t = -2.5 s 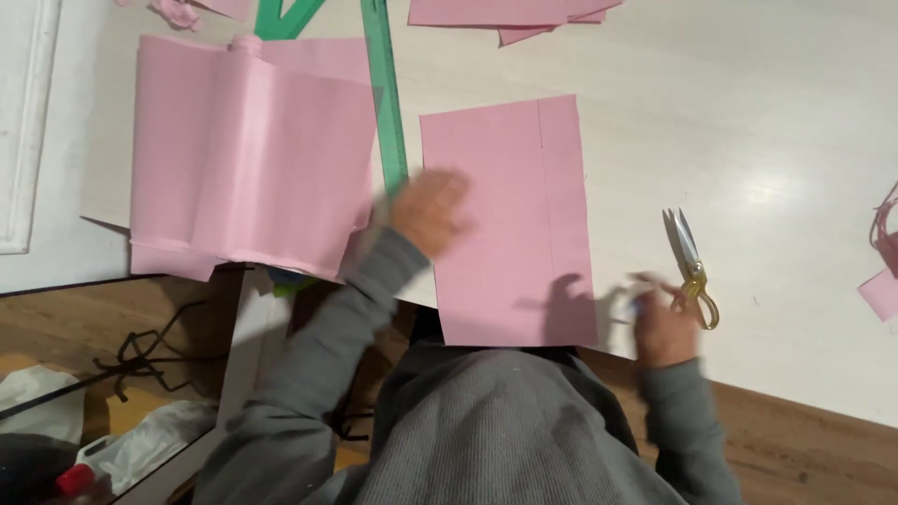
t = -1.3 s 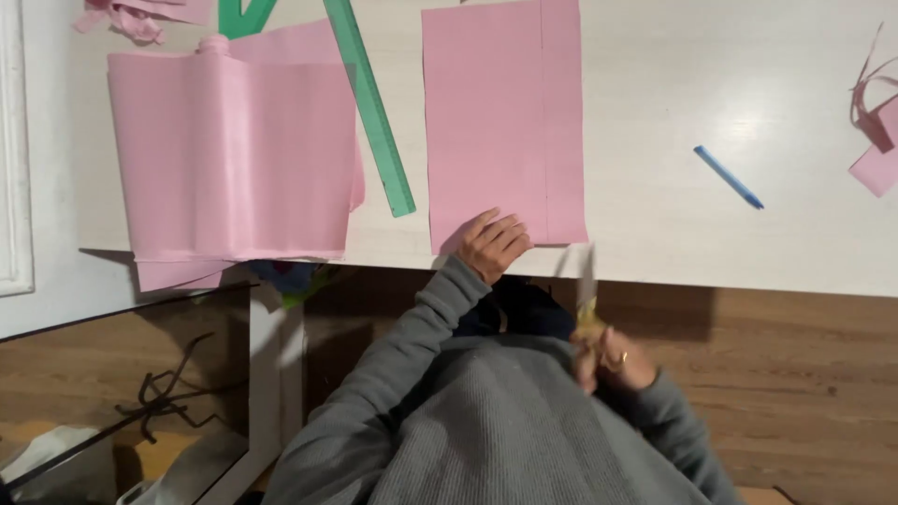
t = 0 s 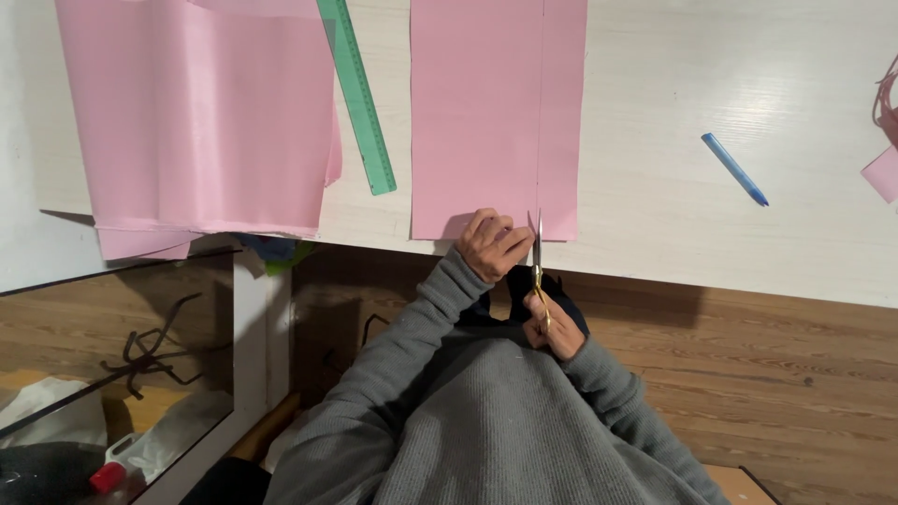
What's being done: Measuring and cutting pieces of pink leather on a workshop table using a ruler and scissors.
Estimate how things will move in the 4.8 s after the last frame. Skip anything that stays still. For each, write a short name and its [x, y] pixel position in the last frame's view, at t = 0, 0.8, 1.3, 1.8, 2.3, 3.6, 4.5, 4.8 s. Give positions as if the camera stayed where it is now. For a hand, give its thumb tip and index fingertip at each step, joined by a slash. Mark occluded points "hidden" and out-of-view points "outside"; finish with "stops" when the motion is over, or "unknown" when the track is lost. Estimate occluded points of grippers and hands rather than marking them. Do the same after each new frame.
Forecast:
gold-handled scissors: [537, 272] [538, 273] [539, 272] [542, 272] [542, 269] [541, 260] [534, 229] [534, 217]
rectangular pink leather sheet: [497, 112] [501, 117] [503, 123] [506, 129] [506, 133] [505, 136] [500, 128] [500, 129]
left hand: [530, 248]/[525, 233] [527, 252]/[530, 241] [528, 263]/[529, 251] [527, 269]/[531, 258] [525, 275]/[529, 262] [525, 286]/[524, 270] [527, 293]/[530, 258] [525, 288]/[517, 266]
right hand: [535, 298]/[528, 315] [532, 300]/[528, 313] [533, 298]/[527, 313] [537, 295]/[528, 310] [537, 291]/[527, 308] [541, 281]/[528, 300] [530, 249]/[517, 273] [535, 234]/[517, 263]

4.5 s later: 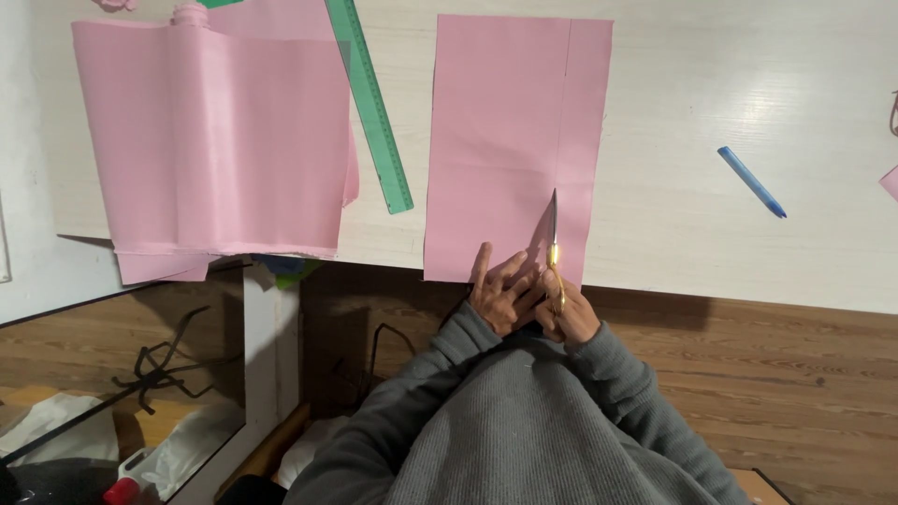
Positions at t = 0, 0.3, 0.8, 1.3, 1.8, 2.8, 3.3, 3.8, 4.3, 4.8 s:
gold-handled scissors: [554, 252] [555, 241] [558, 221] [560, 199] [558, 182] [557, 146] [560, 122] [565, 95] [567, 74] [618, 27]
rectangular pink leather sheet: [516, 149] [516, 149] [516, 155] [516, 159] [513, 160] [511, 164] stops
left hand: [546, 313]/[549, 278] [544, 307]/[535, 286] [536, 302]/[533, 291] [539, 309]/[528, 299] [539, 309]/[535, 294] [534, 311]/[529, 302] [535, 312]/[533, 297] [540, 312]/[543, 290] stops
right hand: [550, 272]/[536, 294] [555, 258]/[537, 285] [554, 238]/[546, 269] [555, 219]/[542, 248] [556, 204]/[539, 235] [557, 171]/[538, 206] [559, 149]/[553, 185] [566, 122]/[559, 160] [566, 97]/[557, 138] [613, 50]/[592, 89]

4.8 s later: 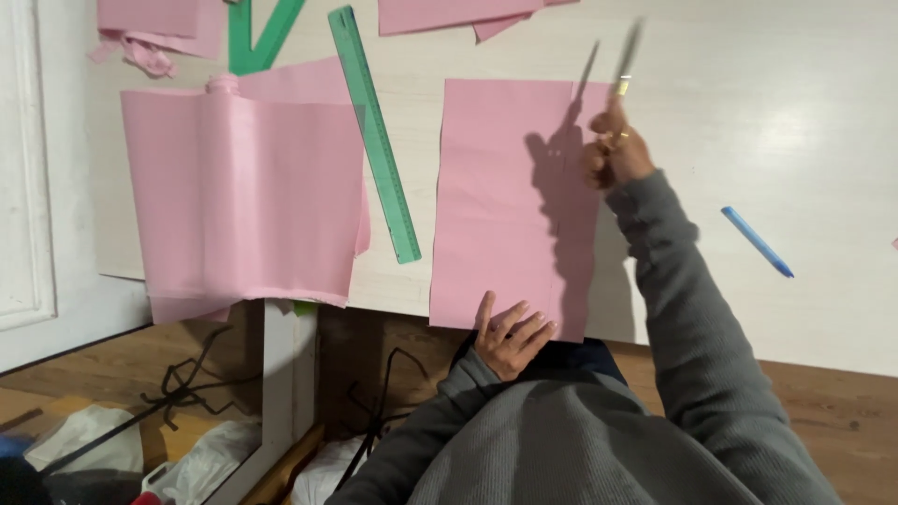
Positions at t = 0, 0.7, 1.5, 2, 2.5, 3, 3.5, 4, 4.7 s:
gold-handled scissors: [622, 87] [688, 232] [720, 221] stops
rectangular pink leather sheet: [516, 206] [485, 198] [509, 214] [541, 238] [679, 191] [667, 72] outside outside hidden
narrow pink leather strip: hidden [583, 207] [666, 169] [658, 145] stops
flat pink leather sheet: [446, 14] [446, 14] [446, 14] [446, 14] outside outside outside outside outside
left hand: [548, 347]/[551, 323] [528, 346]/[525, 296] [508, 324]/[513, 292] [566, 321]/[568, 286] [465, 42]/[471, 5] outside outside [475, 13]/outside [542, 148]/[540, 133]
right hand: [620, 102]/[600, 136] [684, 254]/[707, 240] [637, 232]/[638, 205] [593, 239]/[577, 193] [742, 221]/[743, 158] [731, 79]/[735, 12] outside outside unknown

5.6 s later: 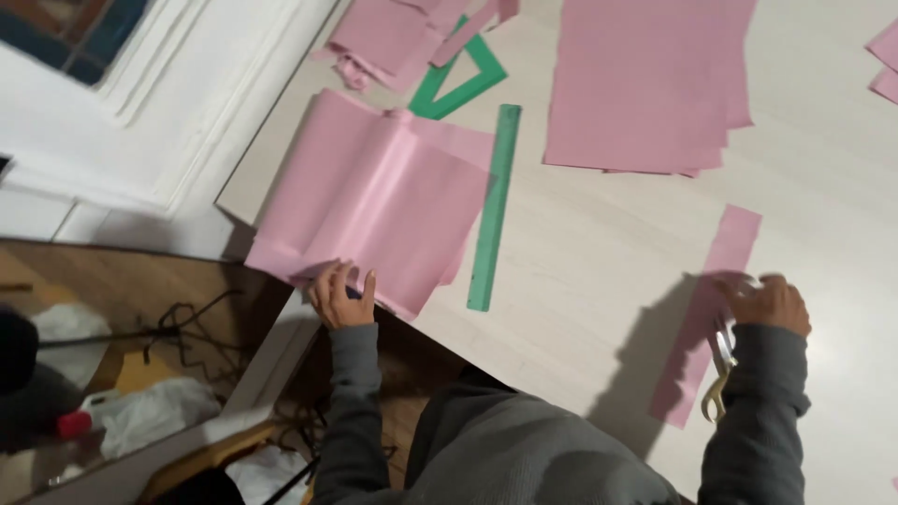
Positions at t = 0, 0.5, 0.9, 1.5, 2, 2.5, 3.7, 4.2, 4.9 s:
narrow pink leather strip: [707, 311] [692, 259] [766, 236] stops
folded pink leather piece: [370, 206] [378, 229] [376, 228] [319, 173] stops
long pink leather piece: [400, 116] [400, 116] [400, 116] [424, 217] [468, 209] [617, 256] hidden [623, 245] [584, 278]
left hand: [374, 271]/[356, 265] [371, 285]/[337, 282] [331, 290]/[322, 287] [293, 225]/[297, 209] [415, 260]/[358, 224] [452, 245]/[428, 221] [389, 323]/[388, 337] [466, 319]/[458, 318] [517, 377]/[524, 347]
right hand: [716, 285]/[764, 282] [735, 234]/[739, 237] [808, 234]/[852, 223] [455, 231]/[468, 202] [519, 144]/[515, 113] unknown

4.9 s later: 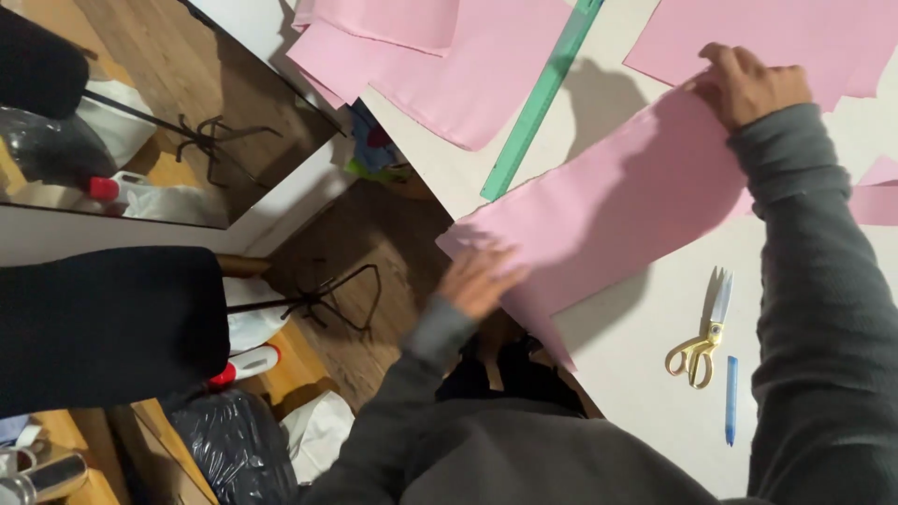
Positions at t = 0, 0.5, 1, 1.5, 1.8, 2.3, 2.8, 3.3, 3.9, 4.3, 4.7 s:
green straight ruler: [543, 93] [543, 93] [543, 93] [543, 93] [524, 69] [646, 59] [608, 181] [665, 168] [653, 166] [639, 155] [637, 147]
long pink leather piece: [603, 217] [585, 212] [576, 229] [565, 228] [571, 229] [571, 229] [564, 234] [569, 231] [547, 241] [547, 253] [546, 251]
left hand: [496, 294]/[514, 266] [524, 332]/[538, 295] [487, 316]/[521, 281] [478, 238]/[502, 228] [445, 206]/[478, 188] [473, 244]/[489, 236] [503, 273]/[556, 220] [509, 263]/[577, 210] [512, 263]/[576, 209] [510, 260]/[573, 206] [514, 257]/[572, 202]
right hand: [694, 79]/[715, 52] [590, 269]/[599, 242] [552, 280]/[574, 242] [531, 286]/[567, 237] [533, 287]/[564, 243] [533, 281]/[565, 238] [530, 286]/[561, 243] [581, 324]/[605, 320] [483, 366]/[519, 369] [488, 423]/[493, 415] [472, 422]/[475, 426]

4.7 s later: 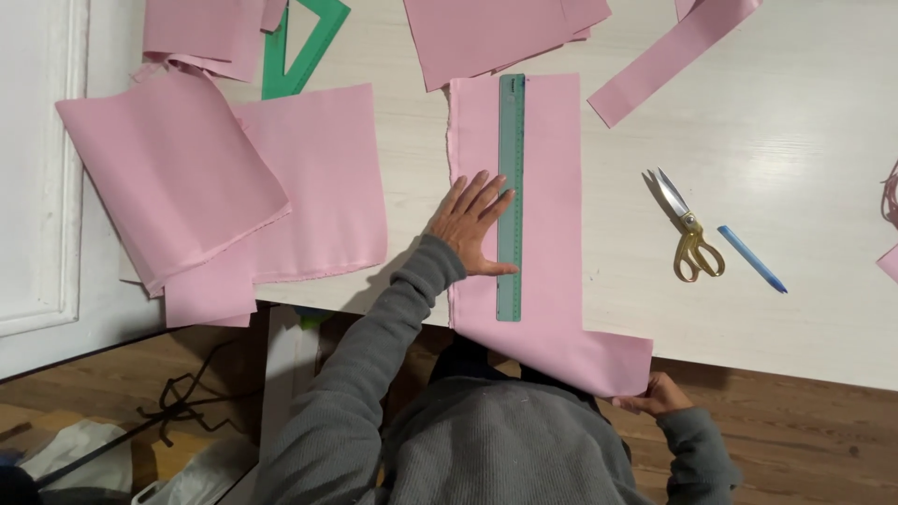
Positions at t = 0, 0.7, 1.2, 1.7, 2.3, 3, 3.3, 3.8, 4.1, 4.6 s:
blue pen: [752, 260] [752, 260] [746, 310] [556, 348] [553, 346] [580, 347] [563, 356] [560, 351] [568, 353] [590, 360]
green straight ruler: [511, 196] [511, 191] [508, 191] [507, 197] [506, 197] [507, 188] [508, 191] [507, 193] [482, 197] [494, 197]
long pink leather piece: [530, 231] [529, 212] [529, 212] [529, 212] [529, 212] [529, 212] [529, 212] [530, 205] [529, 207] [546, 207]
left hand: [513, 274]/[508, 190] [515, 274]/[509, 189] [517, 271]/[510, 186] [519, 271]/[512, 184] [519, 270]/[512, 184] [519, 268]/[512, 183] [517, 269]/[510, 183] [513, 271]/[506, 184] [489, 268]/[483, 184] [503, 275]/[499, 187]
right hand: [616, 401]/[622, 400] [744, 311]/[773, 291] [714, 280]/[721, 281] [536, 328]/[556, 334] [536, 323]/[556, 331] [565, 317]/[569, 313] [577, 325]/[558, 302] [574, 323]/[552, 299] [582, 323]/[560, 297] [600, 327]/[579, 303]

